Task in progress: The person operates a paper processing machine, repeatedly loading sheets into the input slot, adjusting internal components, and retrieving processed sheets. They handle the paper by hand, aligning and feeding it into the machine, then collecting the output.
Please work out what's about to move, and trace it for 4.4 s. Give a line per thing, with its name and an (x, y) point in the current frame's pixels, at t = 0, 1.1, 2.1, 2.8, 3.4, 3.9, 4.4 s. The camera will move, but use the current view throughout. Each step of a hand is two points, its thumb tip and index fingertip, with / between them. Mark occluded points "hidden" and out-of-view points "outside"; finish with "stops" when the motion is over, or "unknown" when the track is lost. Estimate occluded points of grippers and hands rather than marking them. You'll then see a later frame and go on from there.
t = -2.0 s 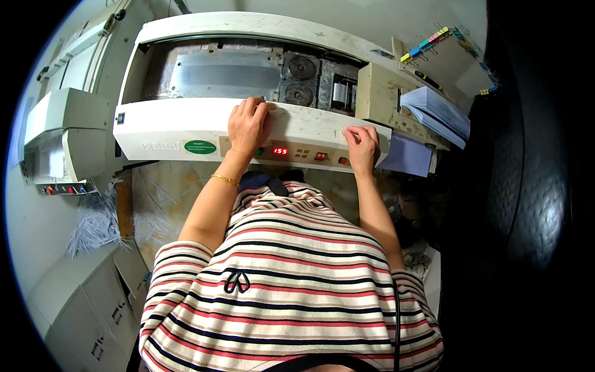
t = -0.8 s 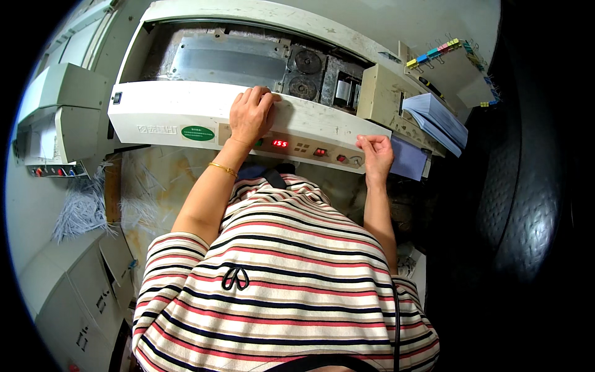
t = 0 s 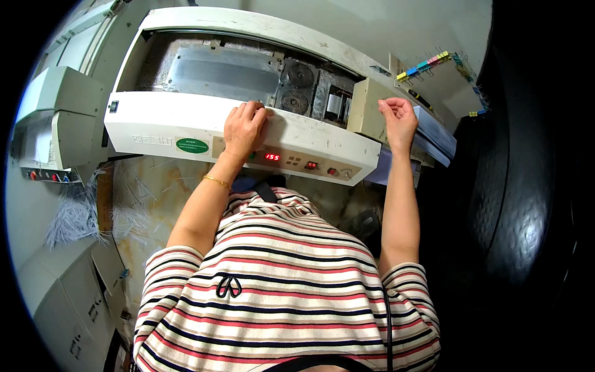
thick book with lavender cover: (431, 138) (431, 138) (431, 138) (425, 126) (422, 137) (421, 137) (419, 126)
left hand: (264, 118)/(267, 114) (265, 120)/(267, 117) (362, 133)/(374, 105) (428, 136)/(421, 118) (428, 137)/(420, 123) (426, 135)/(417, 123) (425, 134)/(415, 120)
right hand: (381, 102)/(386, 101) (355, 89)/(357, 85) (410, 153)/(424, 149) (462, 155)/(454, 145) (461, 154)/(454, 148) (456, 151)/(453, 147) (465, 146)/(460, 142)

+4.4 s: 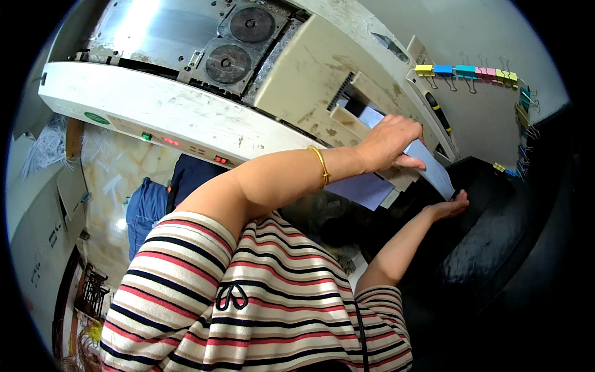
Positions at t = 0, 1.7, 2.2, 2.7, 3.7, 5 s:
thick book with lavender cover: (416, 156) (397, 175) (406, 220) (419, 197) hidden hidden
left hand: (421, 170)/(416, 141) (266, 106)/(268, 90) (392, 154)/(392, 168) (354, 116)/(367, 130) (59, 115)/(70, 86) (64, 92)/(75, 81)
right hand: (468, 202)/(466, 190) (431, 208)/(433, 186) (439, 271)/(452, 251) (449, 271)/(475, 253) unknown

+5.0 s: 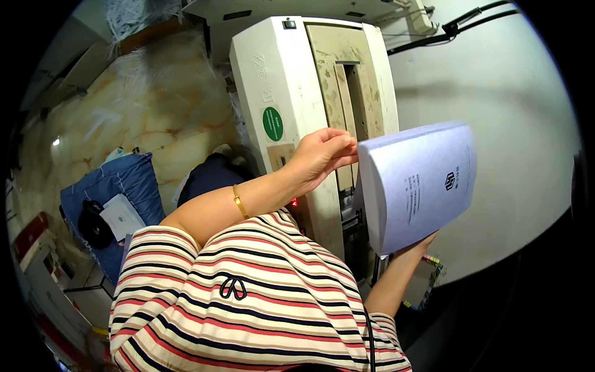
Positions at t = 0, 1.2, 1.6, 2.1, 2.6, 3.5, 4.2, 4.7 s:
thick book with lavender cover: (418, 184) (336, 113) (343, 120) (338, 117) stops
left hand: (348, 135)/(349, 137) (340, 118)/(347, 114) (327, 75)/(336, 73) (327, 66)/(334, 65) (335, 98)/(342, 97) (321, 68)/(327, 68) (323, 68)/(327, 67) (343, 134)/(348, 131)
right hand: (430, 198)/(419, 186) (342, 145)/(357, 135) (325, 99)/(352, 99) (329, 115)/(355, 116) (336, 144)/(363, 142) (336, 166)/(362, 160) (336, 139)/(366, 146) (365, 242)/(366, 235)

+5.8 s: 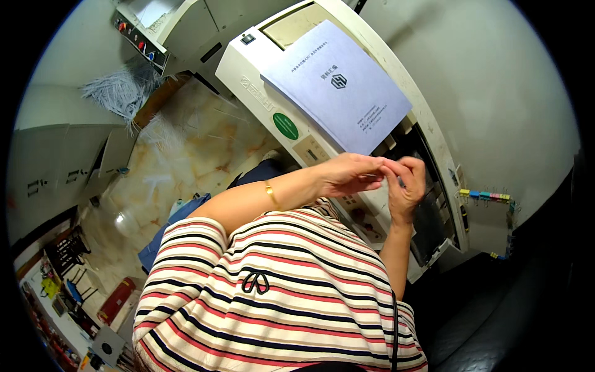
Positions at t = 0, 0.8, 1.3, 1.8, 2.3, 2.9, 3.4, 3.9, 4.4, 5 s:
left hand: (380, 158)/(387, 167) (301, 133)/(299, 137) (341, 147)/(346, 146) (374, 182)/(367, 187) (343, 180)/(349, 180) (255, 78)/(253, 72) (254, 74)/(253, 72) (294, 98)/(295, 93) (367, 182)/(372, 180) (410, 202)/(410, 198)
right hand: (382, 168)/(388, 158) (358, 91)/(360, 94) (364, 154)/(365, 141) (368, 189)/(368, 183) (399, 191)/(399, 190) (444, 223)/(445, 219) (449, 239)/(448, 236) (472, 245)/(473, 242) (417, 185)/(417, 180) (418, 179)/(418, 177)

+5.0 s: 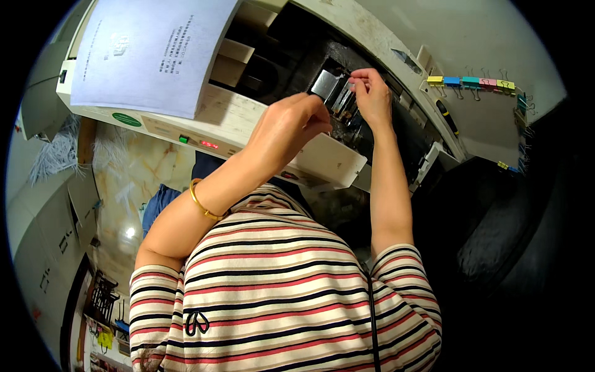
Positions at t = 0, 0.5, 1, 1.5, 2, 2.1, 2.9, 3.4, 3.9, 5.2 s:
left hand: (324, 125)/(321, 119) (347, 89)/(350, 84) (344, 88)/(345, 85) (339, 82)/(347, 79) (338, 80)/(345, 77) (336, 81)/(344, 78) (291, 125)/(289, 122) (286, 131)/(292, 127) unknown
right hand: (354, 79)/(354, 75) (384, 126)/(385, 122) (371, 113)/(373, 111) (368, 120)/(369, 117) (364, 125)/(367, 122) (366, 127)/(368, 125) (345, 79)/(345, 77) (424, 172)/(426, 159) (421, 169)/(420, 155) (422, 168)/(422, 162)

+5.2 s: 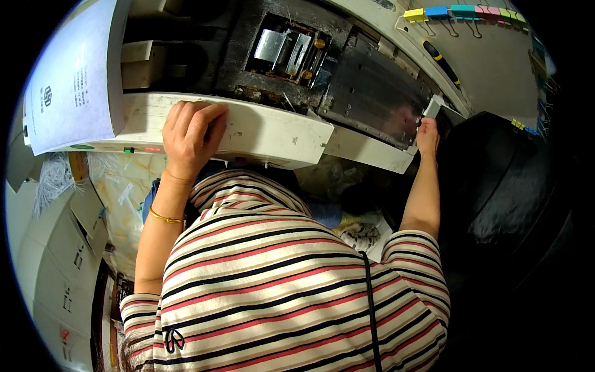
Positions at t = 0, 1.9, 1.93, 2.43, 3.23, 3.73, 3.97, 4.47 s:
left hand: (220, 113)/(221, 106) (236, 118)/(231, 113) (236, 118)/(232, 113) (234, 123)/(227, 121) unknown
right hand: (423, 125)/(422, 118) (302, 35)/(308, 29) (302, 34)/(306, 29) (304, 27)/(305, 31) (315, 29)/(310, 29) (299, 30)/(307, 25) (304, 29)/(308, 17) (306, 28)/(312, 32)

